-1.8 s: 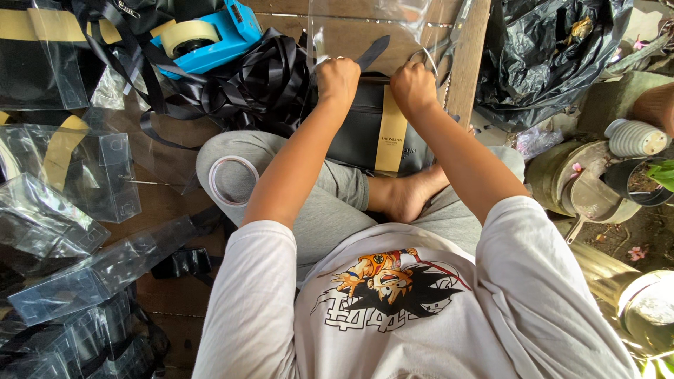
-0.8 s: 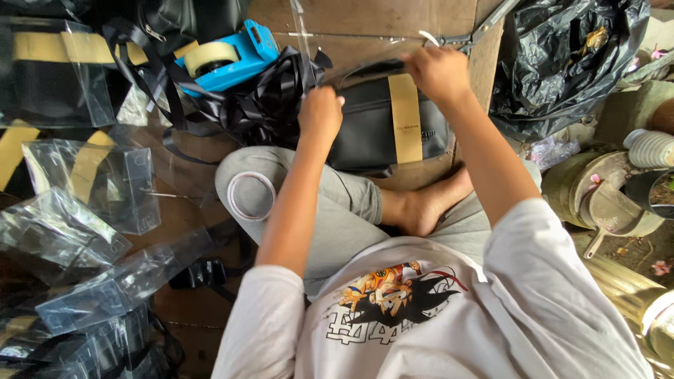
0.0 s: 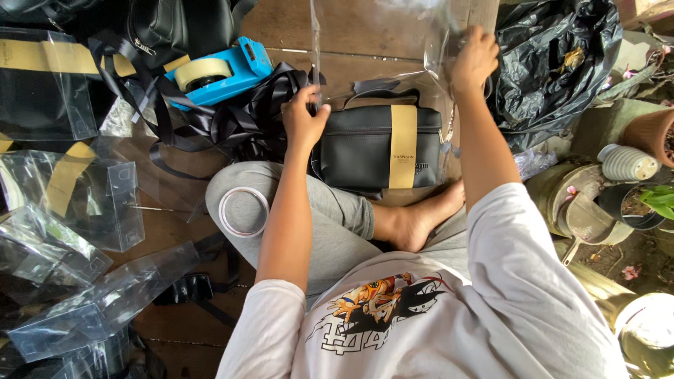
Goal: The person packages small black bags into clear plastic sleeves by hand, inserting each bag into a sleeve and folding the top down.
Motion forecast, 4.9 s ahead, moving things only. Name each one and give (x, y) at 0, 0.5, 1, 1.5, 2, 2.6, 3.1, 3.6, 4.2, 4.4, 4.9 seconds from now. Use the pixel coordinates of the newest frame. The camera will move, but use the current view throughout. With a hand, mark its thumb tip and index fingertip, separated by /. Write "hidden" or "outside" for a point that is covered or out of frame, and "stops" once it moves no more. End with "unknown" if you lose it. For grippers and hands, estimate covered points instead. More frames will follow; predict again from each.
black pouch with gold paper band: (379, 146) (379, 146) (379, 146) (387, 145) (419, 85) (387, 75) stops
clear plastic sleeve: (381, 51) (366, 43) (360, 35) (363, 44) (353, 64) (364, 67) (365, 71) (356, 76) (358, 73) (345, 82) (377, 79)
black-handled scissors: (457, 42) (444, 2) (428, 6) outside stops
left hand: (325, 107)/(319, 88) (326, 105)/(322, 97) (322, 101)/(322, 97) (323, 104)/(321, 98) (317, 107)/(308, 73) (314, 66)/(345, 55) (322, 70)/(364, 54) (314, 73)/(346, 57) (319, 71)/(348, 57) (319, 68)/(349, 57) (322, 74)/(349, 56)
right hand: (464, 56)/(475, 32) (446, 25)/(443, 18) (450, 19)/outside (406, 172)/(437, 165) (469, 61)/(483, 27) (380, 62)/(371, 53) (366, 66)/(357, 65) (355, 93)/(354, 64) (353, 107)/(356, 90) (351, 116)/(355, 87) (351, 114)/(345, 100)

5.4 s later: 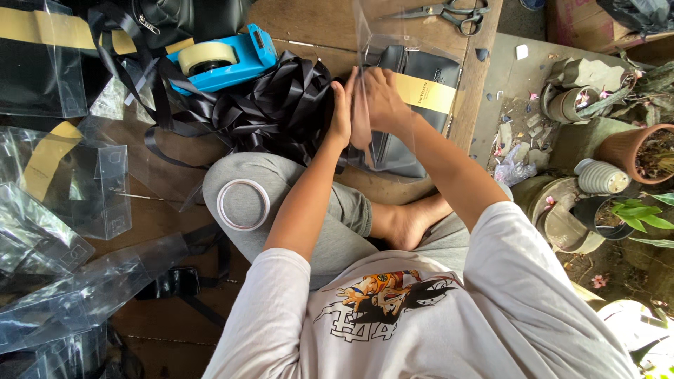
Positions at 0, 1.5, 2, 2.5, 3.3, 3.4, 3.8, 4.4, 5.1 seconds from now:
clear plastic sleeve: (381, 97) (383, 84) (392, 84) (402, 88) (398, 88) (401, 87) (403, 84) (398, 85) (394, 86)
left hand: (334, 82)/(355, 66) (334, 81)/(358, 64) (339, 73)/(374, 59) (334, 70)/(374, 59) (353, 70)/(380, 61) (350, 69)/(378, 61) (344, 66)/(377, 59) (330, 65)/(366, 55) (332, 77)/(366, 66)
right hand: (353, 102)/(356, 90) (356, 113)/(361, 118) (367, 74)/(371, 81) (381, 72)/(376, 93) (376, 73)/(379, 64) (378, 98)/(397, 61) (355, 106)/(374, 54) (374, 100)/(380, 65) (475, 95)/(468, 76)

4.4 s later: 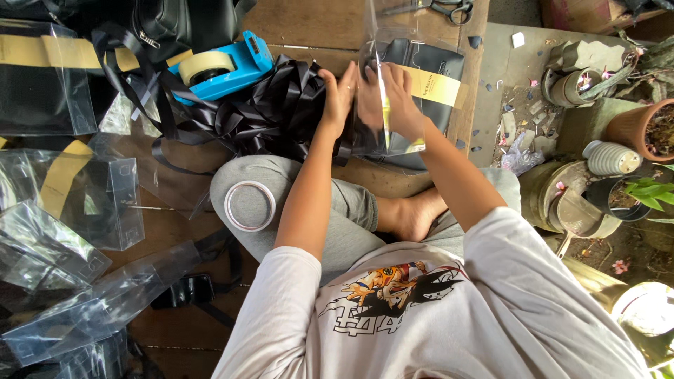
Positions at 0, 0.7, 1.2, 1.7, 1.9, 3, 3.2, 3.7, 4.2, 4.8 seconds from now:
black pouch with gold paper band: (415, 102) (403, 108) (398, 111) (402, 105) (402, 105) (402, 105) (402, 105) (401, 108) (416, 116) (406, 107)
clear plastic sleeve: (388, 86) (383, 88) (358, 92) (355, 94) (350, 90) (357, 93) (357, 88) (376, 78) (422, 72) (408, 46)
left hand: (318, 74)/(354, 61) (321, 85)/(354, 71) (311, 81)/(346, 66) (314, 78)/(349, 63) (307, 80)/(343, 60) (314, 66)/(348, 58) (316, 65)/(350, 54) (316, 62)/(345, 51) (406, 117)/(346, 40) (334, 76)/(338, 12)
right hand: (365, 103)/(368, 68) (463, 89)/(456, 71) (467, 91)/(453, 71) (365, 92)/(369, 79) (350, 105)/(352, 72) (356, 117)/(348, 116) (378, 65)/(379, 56) (393, 7)/(387, 27) (473, 12)/(466, 24) (468, 15)/outside

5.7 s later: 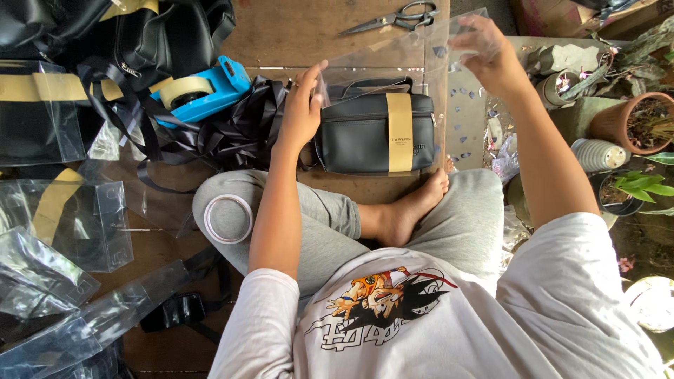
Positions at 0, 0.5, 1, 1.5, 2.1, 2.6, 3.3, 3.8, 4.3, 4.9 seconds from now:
black pouch with gold paper band: (377, 133) (377, 133) (377, 133) (377, 133) (380, 150) (381, 116) (386, 114) (387, 114) (388, 110) (380, 106)
clear plastic sleeve: (384, 79) (393, 122) (387, 113) (379, 136) (379, 144) (381, 109) (387, 108) (390, 108) (391, 104) (382, 101)
left hand: (311, 102)/(327, 66) (315, 128)/(333, 105) (330, 113)/(327, 88) (307, 118)/(329, 105) (334, 150)/(304, 139) (343, 128)/(324, 138) (339, 128)/(327, 134) (338, 130)/(328, 130) (334, 130)/(324, 135) (355, 127)/(366, 147)
right hand: (464, 58)/(462, 24) (467, 104)/(471, 86) (449, 111)/(438, 79) (453, 117)/(425, 113) (434, 148)/(447, 131) (438, 118)/(447, 110) (441, 111)/(445, 119) (440, 115)/(442, 118) (442, 122)/(443, 133) (431, 121)/(431, 132)

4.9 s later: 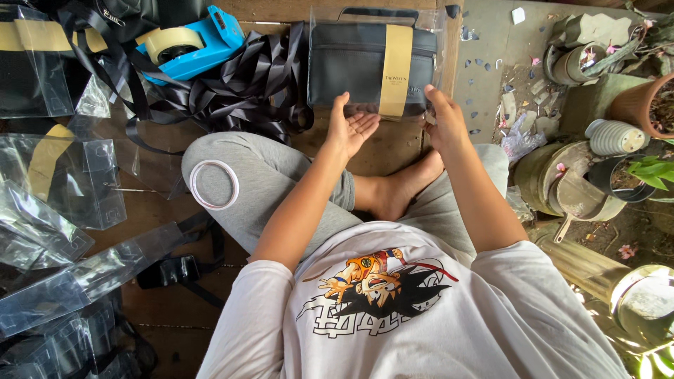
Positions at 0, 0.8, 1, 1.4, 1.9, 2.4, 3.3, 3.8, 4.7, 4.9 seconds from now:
black pouch with gold paper band: (373, 68) (372, 60) (374, 61) (371, 61) (372, 52) (370, 52) (367, 48) (363, 50) (362, 19) outside
clear plastic sleeve: (376, 63) (378, 57) (380, 57) (373, 56) (373, 48) (371, 46) (369, 43) (364, 45) (363, 11) outside
bundle of black satin ribbon: (247, 86) (247, 86) (247, 86) (247, 86) (247, 86) (247, 86) (247, 86) (247, 86) (241, 93) (237, 99)
left hand: (346, 92)/(359, 114) (346, 85)/(361, 106) (348, 88)/(358, 104) (350, 91)/(328, 100) (337, 89)/(307, 60) (332, 98)/(334, 70) (333, 94)/(333, 70) (324, 92)/(324, 66) (312, 86)/(288, 77) (315, 91)/(289, 79)
right hand: (427, 87)/(427, 100) (426, 83)/(426, 96) (426, 88)/(427, 91) (426, 90)/(438, 91) (413, 88)/(436, 56) (401, 89)/(396, 71) (369, 101)/(351, 66) (416, 60)/(445, 34) (432, 47)/(416, 51) (369, 5)/(375, 0)

